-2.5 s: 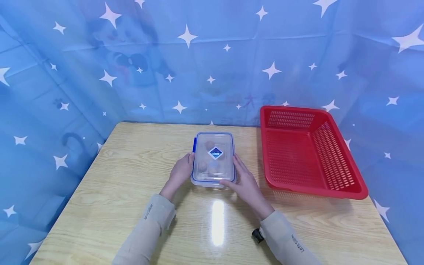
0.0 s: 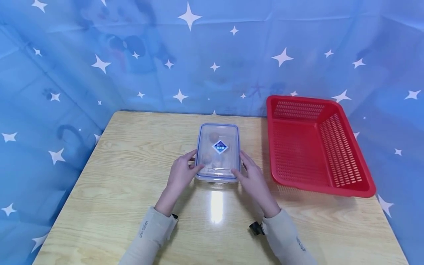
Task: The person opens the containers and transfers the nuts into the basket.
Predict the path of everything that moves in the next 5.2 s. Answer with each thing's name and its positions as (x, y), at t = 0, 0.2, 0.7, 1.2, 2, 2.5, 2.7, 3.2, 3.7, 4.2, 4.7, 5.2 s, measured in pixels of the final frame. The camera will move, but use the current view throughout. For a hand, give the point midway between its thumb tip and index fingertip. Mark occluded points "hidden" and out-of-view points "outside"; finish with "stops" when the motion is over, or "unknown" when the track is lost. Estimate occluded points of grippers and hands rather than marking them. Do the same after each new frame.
clear plastic lid with blue rim: (219, 150) (219, 150) (219, 149) (218, 147) (218, 142) (218, 139) (218, 136) (217, 134) (218, 132) (217, 135) (221, 143) (219, 147)
left hand: (206, 157) (205, 158) (205, 157) (204, 155) (202, 151) (200, 147) (199, 146) (193, 141) (186, 138) (188, 140) (189, 142) (188, 143)
right hand: (241, 160) (241, 160) (241, 159) (241, 157) (242, 154) (243, 152) (244, 150) (246, 150) (251, 148) (254, 149) (260, 148) (259, 151)

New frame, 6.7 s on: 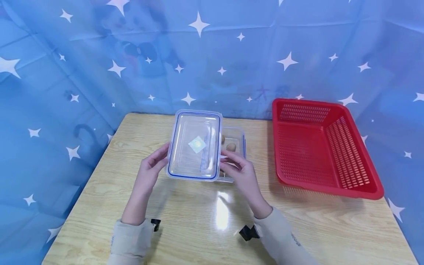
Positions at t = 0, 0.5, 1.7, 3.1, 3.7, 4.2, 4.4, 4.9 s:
clear plastic lid with blue rim: (195, 145) (170, 144) (164, 153) stops
walnut: (223, 165) (223, 165) (223, 165) hidden hidden (213, 166) stops
left hand: (173, 151) (149, 150) (147, 157) (197, 146) (216, 164) stops
right hand: (226, 158) (197, 162) (178, 164) (213, 149) (219, 157) (217, 163) (217, 164) (215, 166)

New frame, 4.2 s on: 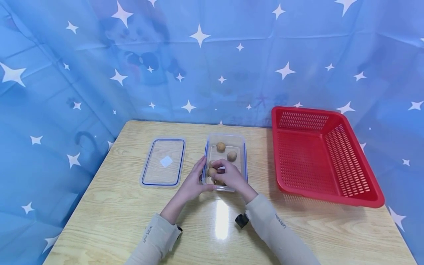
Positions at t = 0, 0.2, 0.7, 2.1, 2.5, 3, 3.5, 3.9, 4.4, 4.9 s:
walnut: (213, 172) (211, 172) (211, 172) (247, 125) (272, 113) (291, 112) (288, 127) (283, 139) (284, 142) (285, 144)
right hand: (217, 169) (217, 171) (214, 173) (251, 124) (277, 112) (295, 109) (293, 125) (287, 138) (288, 141) (295, 133)

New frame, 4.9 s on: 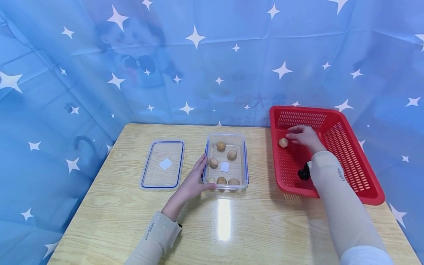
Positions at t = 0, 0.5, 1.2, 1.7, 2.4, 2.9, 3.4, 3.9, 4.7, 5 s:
right hand: (293, 132) (289, 116) (268, 114) (255, 119) (244, 130) (237, 137) (231, 145) (228, 152) (224, 159) (222, 162)

